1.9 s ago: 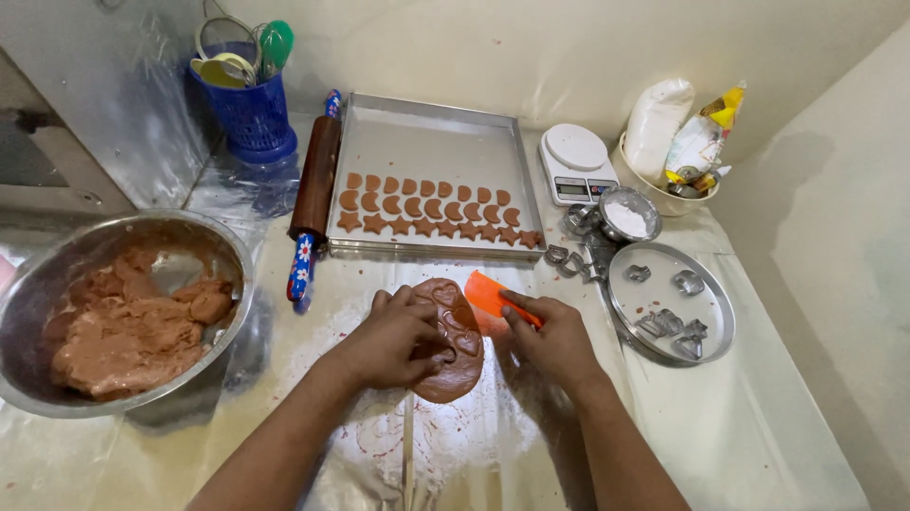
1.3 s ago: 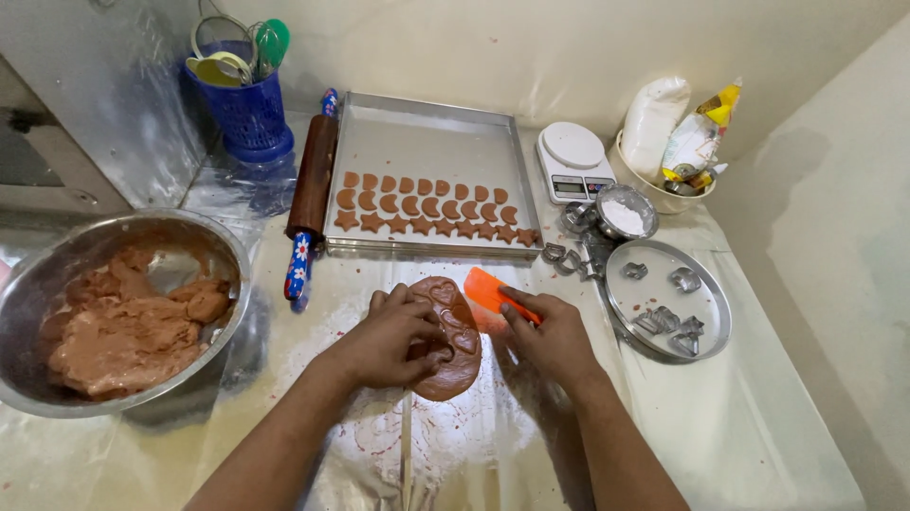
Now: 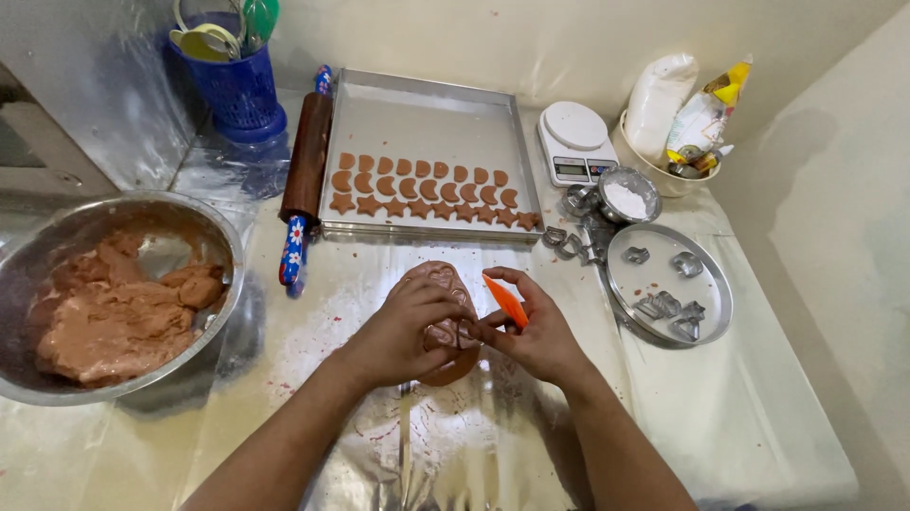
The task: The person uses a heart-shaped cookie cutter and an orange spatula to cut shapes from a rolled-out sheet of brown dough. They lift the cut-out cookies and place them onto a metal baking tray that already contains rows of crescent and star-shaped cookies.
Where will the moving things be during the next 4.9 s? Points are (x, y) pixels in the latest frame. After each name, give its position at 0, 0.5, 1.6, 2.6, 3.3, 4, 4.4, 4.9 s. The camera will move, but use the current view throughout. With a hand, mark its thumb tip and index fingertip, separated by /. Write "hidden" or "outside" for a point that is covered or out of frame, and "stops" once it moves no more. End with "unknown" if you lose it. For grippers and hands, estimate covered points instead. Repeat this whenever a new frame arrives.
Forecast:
orange spatula: (509, 304) (503, 305) (510, 287) stops
heart-shaped metal cookie cutter: (466, 334) (466, 339) (461, 355) (455, 363) (455, 363) (459, 358) (455, 358) (452, 364)
left hand: (463, 357)/(471, 320) (465, 373)/(466, 336) (466, 377)/(463, 350) (449, 385)/(472, 336) (459, 388)/(478, 338) (463, 381)/(477, 321) (460, 384)/(478, 326) (460, 388)/(481, 331)
right hand: (471, 340)/(480, 276) (471, 340)/(477, 326) (507, 294)/(506, 281) (502, 294)/(506, 280) (494, 299)/(496, 281) (505, 292)/(508, 276) stops

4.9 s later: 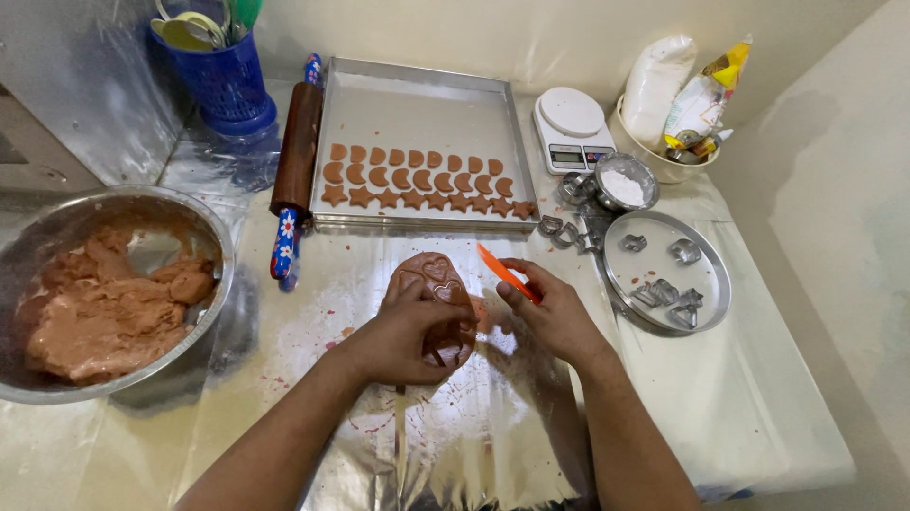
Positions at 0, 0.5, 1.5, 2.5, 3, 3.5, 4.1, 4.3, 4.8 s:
orange spatula: (505, 274) (505, 271) (498, 296) (460, 353) (510, 282) (496, 287) stops
left hand: (454, 378)/(475, 320) (422, 347)/(446, 305) (455, 355)/(450, 320) (441, 354)/(431, 344) (452, 374)/(452, 347) stops
right hand: (495, 282)/(498, 265) (509, 280)/(511, 256) (499, 306)/(498, 290) (466, 360)/(469, 340) (514, 294)/(519, 272) (500, 303)/(504, 279) stops

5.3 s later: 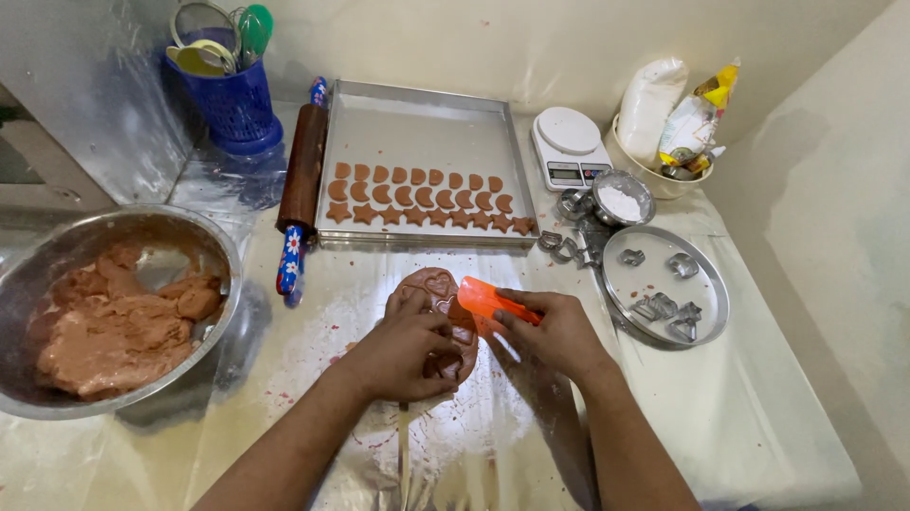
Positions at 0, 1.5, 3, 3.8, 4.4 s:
orange spatula: (489, 301) (487, 292) (486, 293) (465, 301) (406, 330)
heart-shaped metal cookie cutter: (446, 368) (392, 322) (395, 321) (395, 326) hidden
left hand: (453, 390)/(445, 365) (394, 339)/(386, 327) (394, 342)/(400, 312) (377, 286)/(393, 268) (388, 321)/(393, 310)
right hand: (495, 319)/(496, 291) (491, 313)/(496, 283) (490, 316)/(494, 281) (475, 311)/(469, 289) (416, 335)/(415, 326)

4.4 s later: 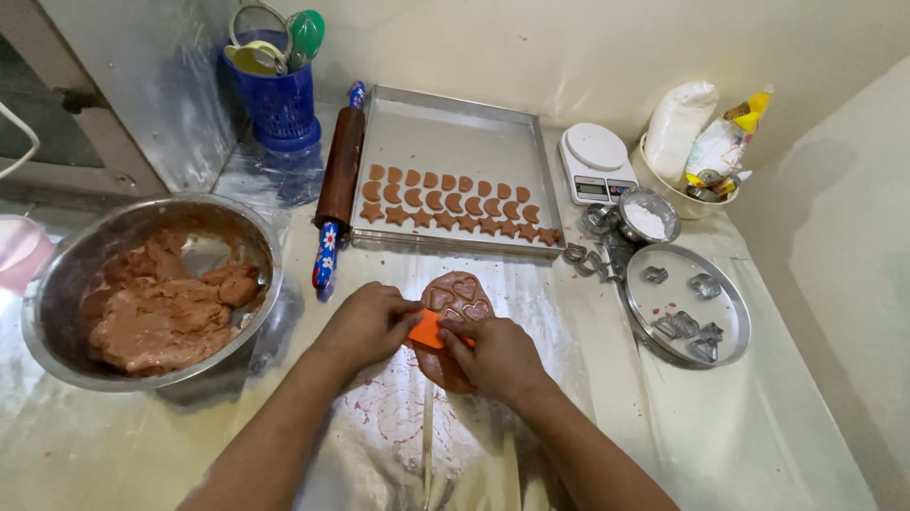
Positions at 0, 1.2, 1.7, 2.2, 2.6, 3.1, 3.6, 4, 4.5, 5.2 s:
orange spatula: (434, 331) (482, 298) (476, 300) (478, 301) (479, 298) (481, 296) (510, 292) (511, 295) (505, 297) (500, 300)
heart-shaped metal cookie cutter: hidden (422, 325) (423, 326) (423, 325) (422, 324) (423, 325) (430, 324) (450, 336) (452, 347) (422, 349)
left hand: (417, 321)/(422, 311) (427, 331)/(425, 314) (430, 333)/(425, 316) (431, 334)/(425, 315) (431, 336)/(423, 318) (422, 340)/(427, 315) (436, 330)/(451, 305) (451, 344)/(464, 308) (446, 351)/(455, 339) (419, 356)/(425, 329)
right hand: (444, 337)/(442, 328) (490, 308)/(489, 289) (484, 311)/(483, 292) (484, 311)/(485, 294) (485, 311)/(486, 292) (487, 309)/(488, 290) (467, 327)/(484, 282) (462, 332)/(466, 317) (454, 342)/(455, 314) (465, 325)/(469, 305)

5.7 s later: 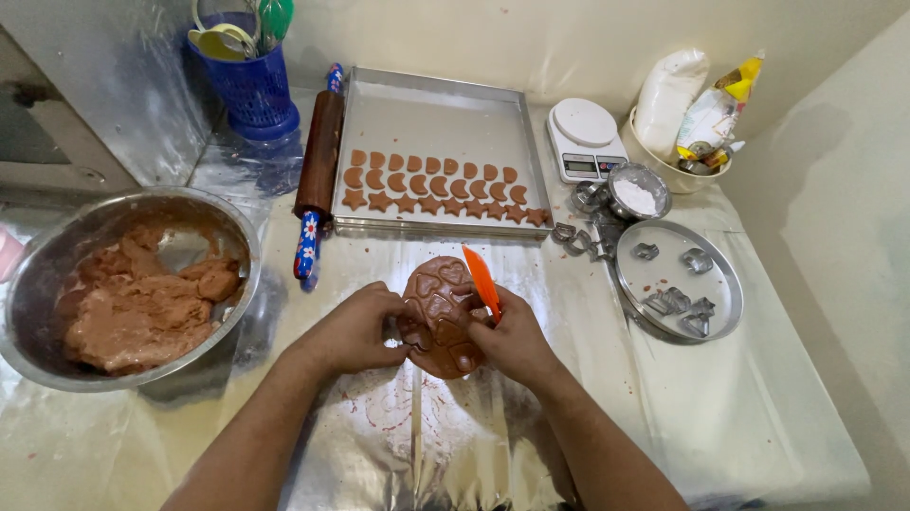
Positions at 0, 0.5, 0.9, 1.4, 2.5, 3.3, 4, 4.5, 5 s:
orange spatula: (483, 282) (482, 286) (491, 274) (454, 299) (429, 336) (476, 276) stops
left hand: (408, 358)/(406, 336) (412, 356)/(409, 343) (416, 353)/(411, 343) (406, 326)/(417, 286) (410, 338)/(401, 332) (424, 353)/(427, 331) (422, 351)/(422, 332) stops
right hand: (452, 313)/(455, 291) (454, 315)/(452, 290) (464, 297)/(471, 279) (463, 310)/(459, 292) (438, 343)/(436, 330) (482, 288)/(485, 274) (472, 288)/(475, 277) stops

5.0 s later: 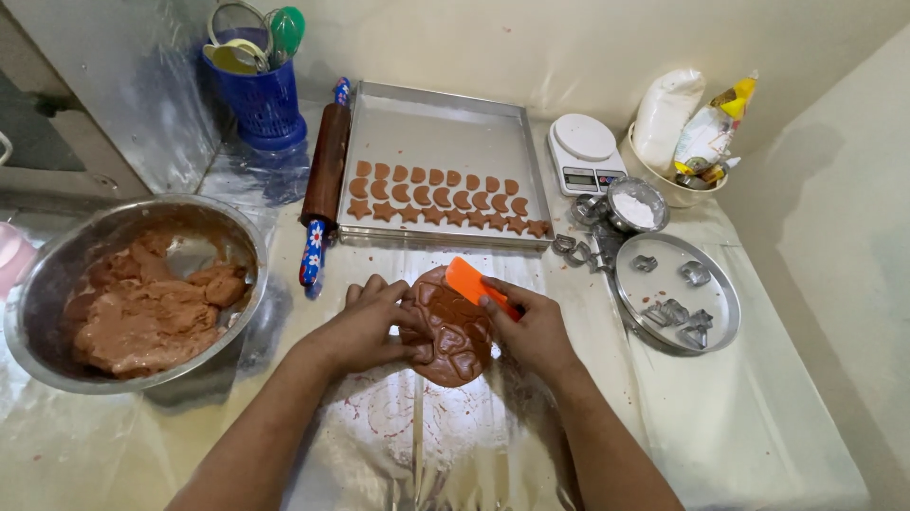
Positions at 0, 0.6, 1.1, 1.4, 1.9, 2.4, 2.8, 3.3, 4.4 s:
orange spatula: (473, 285) (485, 277) (487, 277) (495, 274) (517, 278) (491, 264) (479, 263) (475, 260) (503, 290)
heart-shaped metal cookie cutter: (417, 343) (419, 348) (419, 339) (386, 298) (376, 287) (366, 277) stops
left hand: (424, 361)/(422, 342) (430, 366)/(418, 347) (429, 363)/(432, 327) (399, 313)/(398, 277) (387, 292)/(390, 272) (424, 291)/(423, 269) (442, 275)/(431, 271) (445, 279)/(437, 275) (469, 294)/(467, 284)
right hand: (470, 297)/(476, 292) (488, 294)/(492, 272) (490, 294)/(494, 271) (498, 290)/(503, 267) (527, 290)/(533, 273) (503, 279)/(503, 268) (490, 275)/(488, 260) (493, 279)/(487, 261) (517, 298)/(512, 283)

